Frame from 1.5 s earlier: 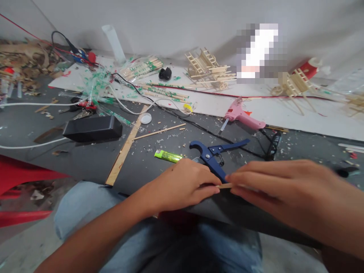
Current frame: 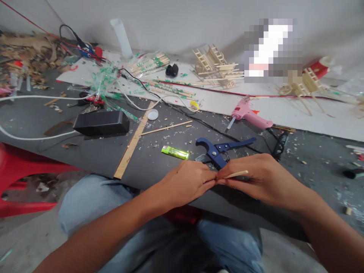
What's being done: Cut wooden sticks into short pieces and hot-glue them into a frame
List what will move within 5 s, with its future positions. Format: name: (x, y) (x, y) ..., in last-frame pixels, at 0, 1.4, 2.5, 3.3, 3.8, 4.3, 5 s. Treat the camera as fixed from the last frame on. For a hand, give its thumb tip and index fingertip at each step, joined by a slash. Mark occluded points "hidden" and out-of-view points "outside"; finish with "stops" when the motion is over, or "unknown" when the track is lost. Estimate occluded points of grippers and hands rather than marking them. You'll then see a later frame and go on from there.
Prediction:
blue pipe cutter: (217, 154) (227, 149) (225, 151) (225, 144) (222, 150) (222, 152) (224, 147)
wooden stick: (233, 175) (196, 102) (228, 123) (225, 112) (215, 121) (215, 122) (225, 119)
left hand: (218, 183)/(213, 185) (185, 128)/(188, 128) (192, 135)/(193, 130) (195, 135)/(200, 135) (195, 145)/(208, 153) (197, 145)/(213, 153) (193, 141)/(200, 135)
right hand: (221, 181)/(218, 186) (234, 163)/(236, 155) (224, 166)/(229, 151) (227, 164)/(226, 164) (229, 170)/(230, 172) (229, 171)/(231, 172) (224, 166)/(221, 162)

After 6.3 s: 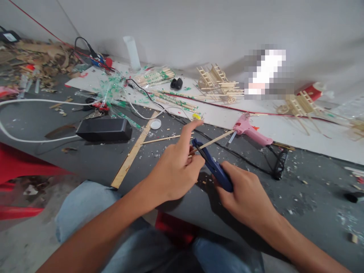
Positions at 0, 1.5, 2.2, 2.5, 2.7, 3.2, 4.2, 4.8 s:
wooden stick: (213, 141) (222, 145) (225, 184) (223, 195) (219, 204) (218, 197) (219, 186) (206, 192)
left hand: (196, 157)/(204, 126) (220, 142)/(207, 161) (209, 185)/(211, 164) (201, 191)/(207, 162) (201, 194)/(211, 170) (201, 192)/(203, 194) (202, 188)/(204, 192) (202, 196)/(201, 201)
right hand: (218, 181)/(222, 185) (226, 163)/(222, 141) (214, 180)/(208, 171) (210, 192)/(200, 191) (208, 192)/(200, 191) (205, 194)/(198, 193) (217, 174)/(210, 185) (201, 197)/(193, 193)

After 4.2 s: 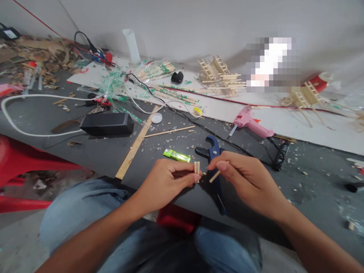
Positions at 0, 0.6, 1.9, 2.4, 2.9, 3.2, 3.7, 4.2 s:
blue pipe cutter: (216, 156) (216, 156) (216, 156) (216, 156) (216, 156) (216, 156) (215, 161) (230, 159)
wooden stick: (217, 174) (206, 182) (205, 186) (206, 187) (217, 188) (223, 188) (197, 148) (195, 150)
short wooden stick piece: (196, 168) hidden (202, 186) (203, 187) (220, 188) (225, 188) (195, 153) (192, 156)
short wooden stick piece: (198, 168) hidden (208, 186) (209, 187) (224, 188) (229, 187) (196, 150) (193, 153)
left hand: (201, 177)/(204, 181) (202, 186)/(201, 190) (202, 190)/(203, 192) (202, 189)/(202, 192) (215, 196)/(211, 208) (219, 200)/(219, 208) (187, 147)/(190, 156) (179, 146)/(184, 158)
right hand: (215, 163)/(208, 174) (200, 186)/(193, 182) (195, 193)/(202, 194) (200, 190)/(202, 193) (212, 192)/(218, 194) (216, 195)/(222, 198) (215, 181)/(237, 153) (232, 174)/(236, 165)

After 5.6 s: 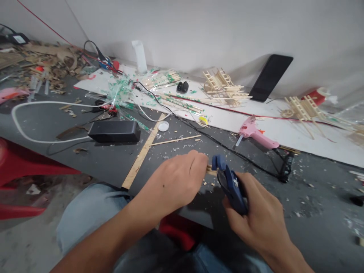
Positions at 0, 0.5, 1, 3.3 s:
blue pipe cutter: (231, 184) (225, 174) (213, 155) (230, 165)
wooden stick: (211, 169) (203, 158) (194, 140) hidden
long wooden stick: (176, 140) (176, 140) (176, 140) (219, 133)
short wooden stick piece: (210, 173) hidden hidden (189, 127)
left hand: (199, 165)/(200, 175) (193, 162)/(197, 163) (187, 147)/(188, 148) (202, 138)/(200, 140)
right hand: (230, 193)/(226, 180) (226, 187)/(227, 184) (216, 168)/(221, 174) (196, 224)/(225, 237)

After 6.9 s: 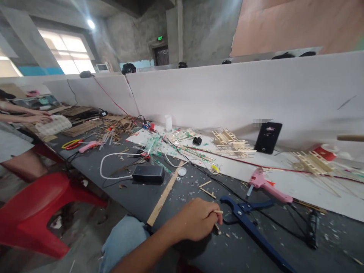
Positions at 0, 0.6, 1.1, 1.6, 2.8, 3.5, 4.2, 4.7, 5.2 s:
blue pipe cutter: (242, 214) (242, 214) (242, 214) (242, 214) (242, 214) (242, 214) (250, 214) (285, 236) (264, 231)
long wooden stick: hidden hidden (288, 196) (264, 212) (263, 221) (288, 243) (271, 247) (265, 244) (258, 209)
short wooden stick piece: (218, 212) (218, 203) (218, 196) (239, 219) hidden hidden hidden hidden hidden
left hand: (215, 214)/(221, 228) (216, 199)/(218, 211) (228, 198)/(230, 197) (245, 218)/(248, 232) (237, 242)/(239, 250) (241, 248)/(243, 255) (239, 247)/(244, 253) (238, 247)/(243, 252) (224, 212)/(225, 212)

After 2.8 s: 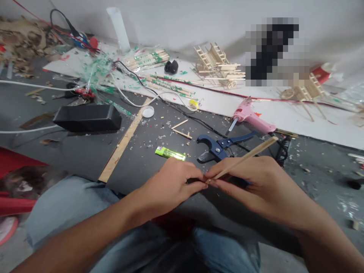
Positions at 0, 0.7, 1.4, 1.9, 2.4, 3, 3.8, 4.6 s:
blue pipe cutter: (219, 149) (219, 149) (223, 153) (262, 170) (242, 171) (210, 173) (202, 168) (266, 175)
long wooden stick: (242, 160) (268, 179) (243, 184) (236, 181) (243, 147) (270, 161) (249, 128) (256, 161)
left hand: (205, 185)/(206, 192) (209, 190)/(210, 193) (207, 191)/(210, 192) (206, 190)/(209, 191) (192, 159)/(194, 158) (166, 148)/(172, 136) (165, 146)/(173, 141) (196, 175)/(206, 170)
right hand: (216, 184)/(210, 189) (220, 185)/(214, 194) (230, 172)/(236, 135) (267, 193)/(267, 175) unknown

